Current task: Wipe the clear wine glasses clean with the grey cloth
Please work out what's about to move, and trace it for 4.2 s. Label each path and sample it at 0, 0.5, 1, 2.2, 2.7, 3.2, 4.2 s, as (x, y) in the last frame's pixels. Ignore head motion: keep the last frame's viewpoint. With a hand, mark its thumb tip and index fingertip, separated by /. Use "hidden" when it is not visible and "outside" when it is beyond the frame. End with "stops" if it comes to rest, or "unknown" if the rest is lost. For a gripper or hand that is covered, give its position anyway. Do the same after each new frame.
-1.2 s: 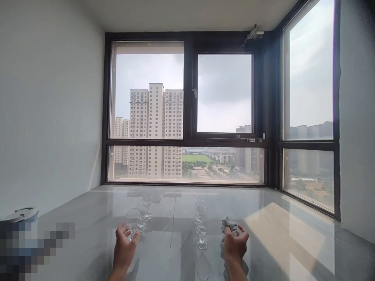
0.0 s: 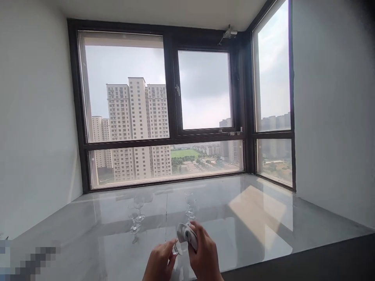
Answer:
grey cloth: (187, 235) (221, 232) (223, 232) hidden hidden hidden (225, 232)
clear wine glass: (180, 240) (173, 225) (175, 205) stops
left hand: (173, 255)/(179, 247) (179, 221)/(177, 225) (177, 211)/(178, 210) (177, 210)/(176, 213) (175, 209)/(175, 212) (176, 215)/(175, 216) (128, 233)/(127, 238)
right hand: (192, 241)/(189, 223) (224, 235)/(226, 225) (227, 235)/(228, 225) unknown

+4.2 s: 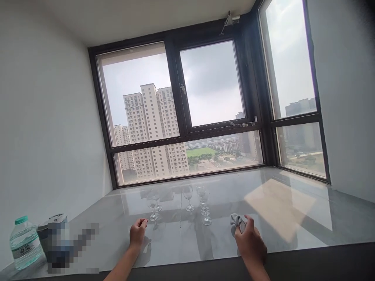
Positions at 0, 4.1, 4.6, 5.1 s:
grey cloth: (238, 222) (224, 224) (224, 224) (219, 222)
clear wine glass: (153, 207) (153, 207) (153, 207) (167, 209)

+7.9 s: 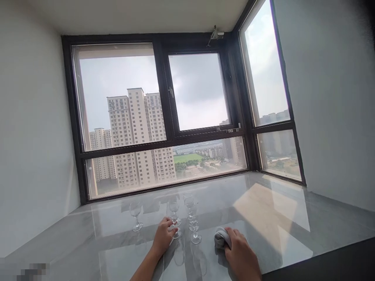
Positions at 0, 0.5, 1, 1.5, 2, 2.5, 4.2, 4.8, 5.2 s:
clear wine glass: (136, 215) (136, 215) (136, 215) (136, 215) (136, 215) hidden hidden (177, 227) (175, 230)
left hand: (177, 228)/(178, 227) (178, 229)/(181, 231) (178, 230)/(180, 229) (166, 222)/(168, 221) (137, 220)/(123, 221) unknown

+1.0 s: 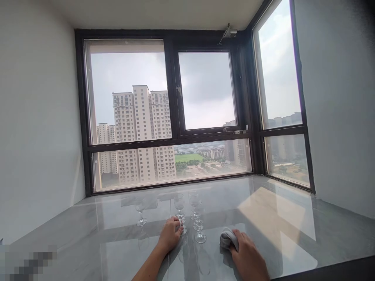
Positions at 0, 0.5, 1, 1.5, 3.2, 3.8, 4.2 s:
clear wine glass: (141, 212) (141, 212) (141, 212) hidden hidden (184, 226) (181, 229)
left hand: (182, 228)/(184, 228) (170, 220)/(172, 219) (141, 215)/(127, 216) unknown

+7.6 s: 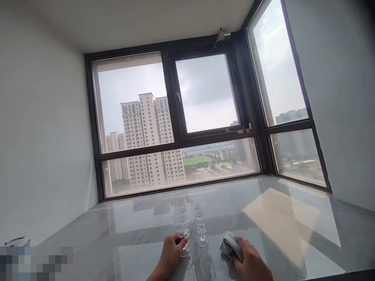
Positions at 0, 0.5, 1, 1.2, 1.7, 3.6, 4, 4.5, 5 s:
clear wine glass: (181, 206) (181, 206) (181, 206) (181, 206) (181, 206) (180, 212) (148, 240) (132, 240) (132, 240)
clear wine glass: (183, 219) (183, 219) (183, 219) (183, 219) (187, 218) (140, 225) stops
clear wine glass: (181, 233) (167, 230) (147, 213) stops
left hand: (189, 235)/(185, 245) (172, 239)/(170, 246) (151, 219)/(151, 224) (150, 220)/(149, 223) (187, 245)/(187, 233) (188, 231)/(188, 225) (156, 275)/(158, 257) (134, 271)/(135, 267) (208, 265)/(205, 240)
right hand: (236, 252)/(231, 237) (236, 251)/(231, 238) (236, 253)/(231, 238) (237, 251)/(232, 238) (236, 250)/(231, 238) (236, 252)/(232, 241) (237, 252)/(232, 240) (247, 257)/(234, 240) (245, 256)/(231, 239)

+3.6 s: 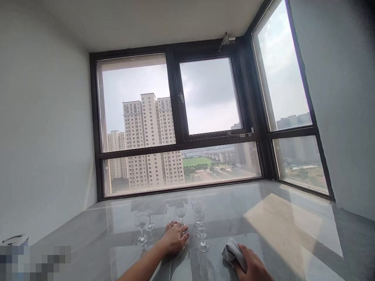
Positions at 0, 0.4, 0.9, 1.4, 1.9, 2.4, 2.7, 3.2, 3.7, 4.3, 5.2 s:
clear wine glass: (181, 215) (149, 243) (133, 242) stops
clear wine glass: (202, 236) (202, 236) (202, 236) (202, 236) (198, 233) (167, 219) (165, 215) stops
clear wine glass: (200, 222) (200, 222) (200, 222) (200, 222) (200, 222) (200, 222) (200, 222) (200, 222) (200, 222) (193, 224) (167, 224)
left hand: (189, 235)/(189, 228) (156, 279)/(158, 260) (133, 274)/(134, 269) (209, 272)/(206, 245) (203, 263)/(203, 246) (173, 242)/(172, 232) (172, 239)/(168, 227) (173, 239)/(169, 226) (191, 248)/(193, 237) (205, 253)/(203, 239) (176, 247)/(174, 234)
right hand: (238, 259)/(234, 248) (239, 259)/(234, 247) (249, 266)/(236, 247) (247, 264)/(232, 246) (245, 263)/(232, 244) (247, 265)/(230, 240) (247, 264)/(232, 245) (240, 269)/(228, 253) (231, 259)/(227, 255) (235, 261)/(229, 256) (234, 260)/(229, 255)

